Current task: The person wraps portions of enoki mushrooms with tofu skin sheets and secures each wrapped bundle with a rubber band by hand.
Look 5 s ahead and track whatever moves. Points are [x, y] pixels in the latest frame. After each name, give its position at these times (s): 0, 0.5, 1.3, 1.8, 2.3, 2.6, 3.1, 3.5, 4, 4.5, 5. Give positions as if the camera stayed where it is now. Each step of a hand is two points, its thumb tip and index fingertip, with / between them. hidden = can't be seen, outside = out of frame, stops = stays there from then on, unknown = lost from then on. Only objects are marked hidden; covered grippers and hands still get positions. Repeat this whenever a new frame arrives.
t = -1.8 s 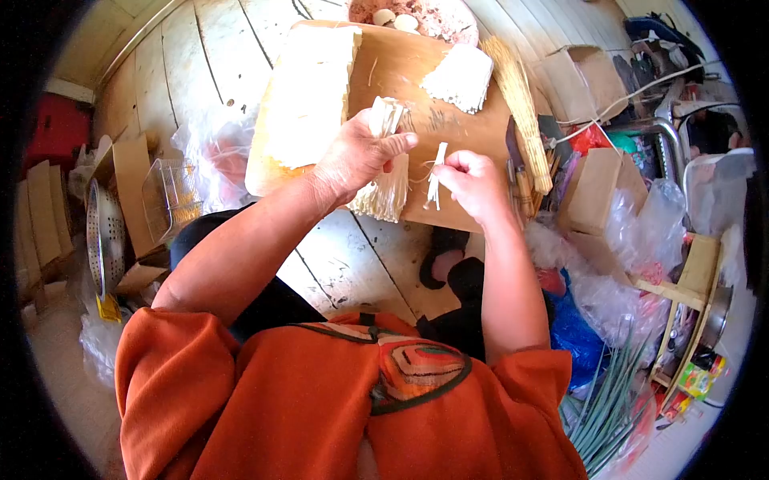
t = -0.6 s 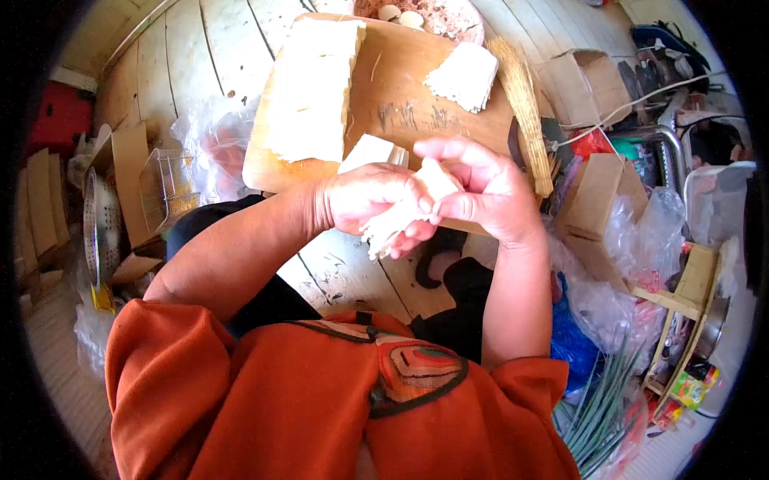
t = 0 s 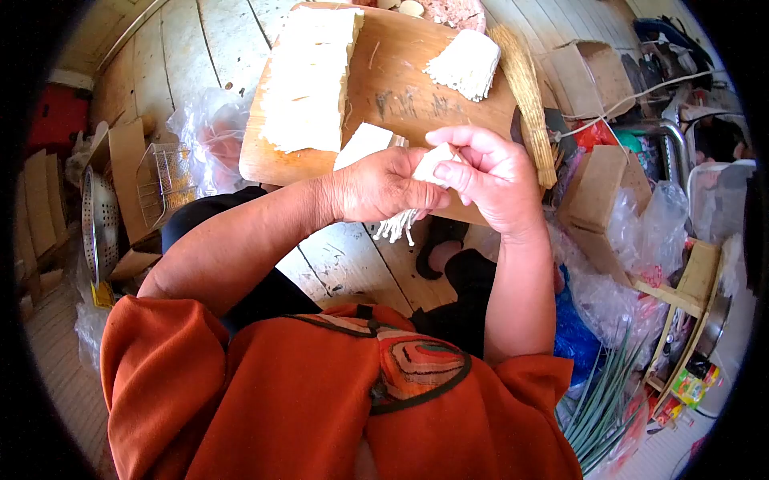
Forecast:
white fringed enoki and tofu skin bundle: [423, 182] [415, 165] [420, 171] [411, 174] [425, 174] [422, 170] [402, 128] [399, 122] [426, 151] [408, 126] [409, 150]
yellow rubber band: hidden hidden hidden hidden hidden hidden hidden [476, 169] [448, 165] [436, 157] [448, 152]
left hand: [449, 209]/[452, 196] [442, 169]/[439, 166] [444, 191]/[447, 188] [436, 188]/[438, 194] [446, 197]/[449, 185] [447, 194]/[443, 191] [432, 132]/[423, 137] [428, 128]/[419, 128] [449, 171]/[444, 165] [432, 149]/[425, 139] [434, 169]/[425, 170]
right hand: [440, 168]/[433, 141] [535, 469]/outside [480, 178]/[486, 126] [433, 161]/[436, 123] [434, 161]/[438, 141] [435, 165]/[436, 128] [489, 172]/[488, 171] [477, 180]/[481, 181] [452, 167]/[454, 167] [470, 165]/[458, 158] [460, 144]/[449, 129]

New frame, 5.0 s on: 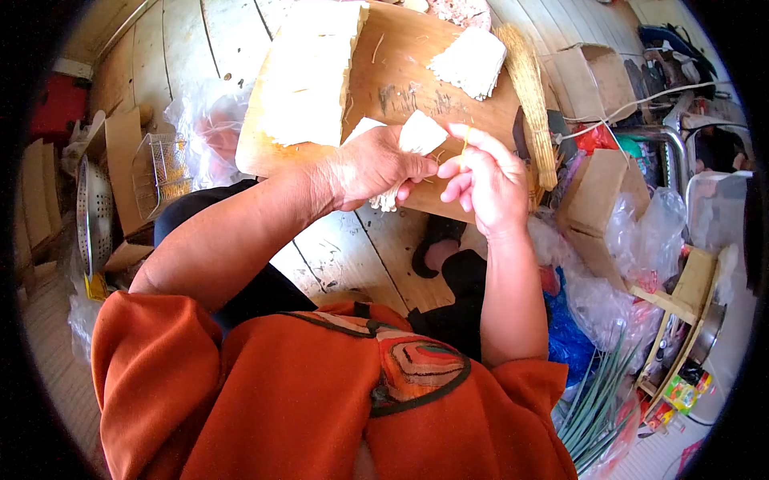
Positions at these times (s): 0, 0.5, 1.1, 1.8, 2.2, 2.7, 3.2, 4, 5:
white fringed enoki and tofu skin bundle: [412, 146] [429, 171] [427, 173] [420, 173] [394, 144] [323, 52] hidden hidden hidden
white fringed enoki and tofu skin bundle: hidden hidden hidden hidden hidden hidden hidden [411, 168] [429, 167]
yellow rubber band: [452, 150] [425, 175] [418, 177] [410, 180] hidden hidden hidden hidden hidden
left hand: [437, 167]/[427, 167] [429, 216]/[439, 178] [420, 200]/[423, 156] [418, 204]/[419, 158] [387, 163]/[389, 128] [307, 60]/[319, 40] [345, 76]/[350, 67] [379, 168]/[380, 157] [370, 159]/[361, 132]
right hand: [464, 142]/[453, 127] [417, 183]/[420, 154] [410, 183]/[419, 162] [425, 169]/[424, 156] [421, 148]/[420, 125] [398, 200]/[398, 172] [415, 176]/[416, 172] [398, 181]/[418, 192] [434, 173]/[419, 170]

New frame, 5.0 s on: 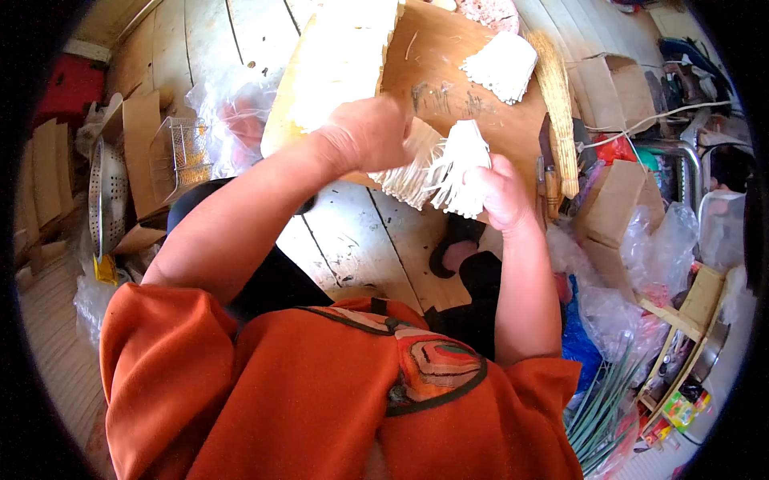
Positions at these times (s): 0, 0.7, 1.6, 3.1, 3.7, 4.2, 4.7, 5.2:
white fringed enoki and tofu skin bundle: [463, 168] [431, 150] [439, 177] [450, 184] [448, 153] [449, 162] stops
left hand: [405, 155]/[396, 128] [442, 167]/[451, 154] [462, 184]/[471, 174] [489, 190]/[490, 183] [473, 154]/[477, 153] [475, 156]/[477, 164] [466, 163]/[470, 168] [469, 160]/[471, 164]
right hand: [468, 175]/[453, 170] [467, 157]/[459, 152] [471, 155]/[459, 136] [478, 158]/[477, 145] [509, 131]/[497, 116] [485, 151]/[486, 119] [487, 140]/[497, 112] [486, 137]/[498, 111]

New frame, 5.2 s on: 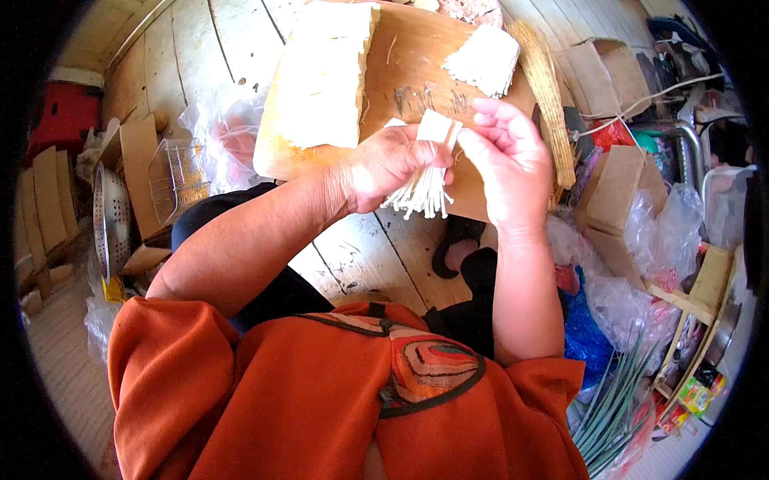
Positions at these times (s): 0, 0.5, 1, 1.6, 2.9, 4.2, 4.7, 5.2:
white fringed enoki and tofu skin bundle: [428, 163] [422, 144] [421, 145] [416, 142] [442, 171] [434, 133] stops
yellow rubber band: hidden hidden hidden hidden hidden [512, 175] [461, 156] [460, 161]
small tuft of white strands: hidden hidden [449, 152] [450, 149] hidden [471, 173] stops
left hand: [448, 159]/[453, 163] [437, 135]/[446, 133] [435, 140]/[445, 133] [437, 142]/[443, 146] [455, 197]/[452, 182] [457, 144]/[447, 152] [458, 155]/[450, 151] [454, 147]/[450, 149]
right hand: [464, 134]/[474, 107] [436, 152]/[437, 151] [444, 148]/[441, 149] [448, 154]/[446, 158] [458, 168]/[457, 149] [513, 175]/[518, 178] [464, 159]/[464, 159] [472, 167]/[445, 153]

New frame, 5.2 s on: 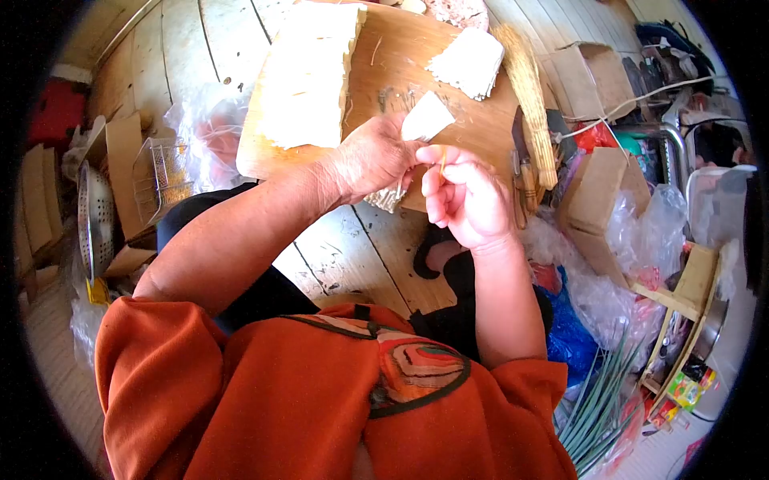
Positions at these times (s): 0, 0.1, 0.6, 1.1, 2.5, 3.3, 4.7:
white fringed enoki and tofu skin bundle: [417, 132] [410, 131] [431, 182] [420, 186] hidden hidden hidden
white fringed enoki and tofu skin bundle: hidden hidden hidden hidden hidden [415, 171] [449, 163]
large stack of white fringed strands: [384, 192] [384, 192] [384, 192] [384, 192] [386, 167] [386, 160] [391, 193]
yellow rubber band: [441, 161] [439, 156] [418, 182] [404, 186] hidden hidden hidden
left hand: [436, 147]/[432, 149] [429, 146]/[427, 148] [434, 215]/[427, 211] [413, 218]/[424, 165] [381, 171]/[365, 121] [390, 191]/[404, 172] [435, 146]/[427, 152]
right hand: [452, 166]/[426, 153] [463, 152]/[441, 137] [430, 187]/[436, 169] [409, 200]/[404, 172] [404, 174]/[403, 178] [408, 179]/[418, 167] [454, 168]/[435, 145]

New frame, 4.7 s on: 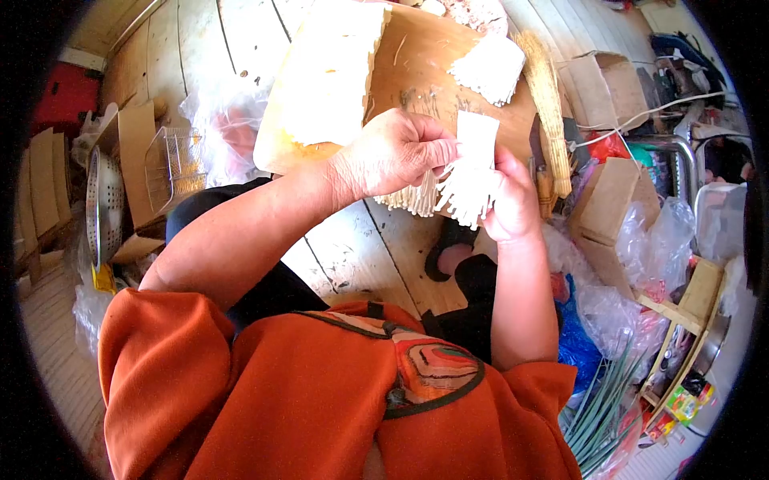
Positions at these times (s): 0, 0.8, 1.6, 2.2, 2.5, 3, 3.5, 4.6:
white fringed enoki and tofu skin bundle: [473, 168] [437, 138] [442, 159] [444, 167] [445, 161] [446, 152] [433, 186] [415, 147]
left hand: [462, 151]/[452, 156] [467, 138]/[475, 131] [440, 195]/[442, 160] [461, 182]/[459, 187] [447, 168]/[448, 162] [445, 173]/[436, 149] [471, 194]/[460, 198] [440, 139]/[436, 149]
right hand: [478, 173]/[459, 149] [456, 167]/[443, 142] [454, 156]/[449, 135] [456, 158]/[450, 148] [450, 149]/[448, 140] [454, 143]/[452, 136] [454, 164]/[448, 154] [464, 170]/[470, 175]

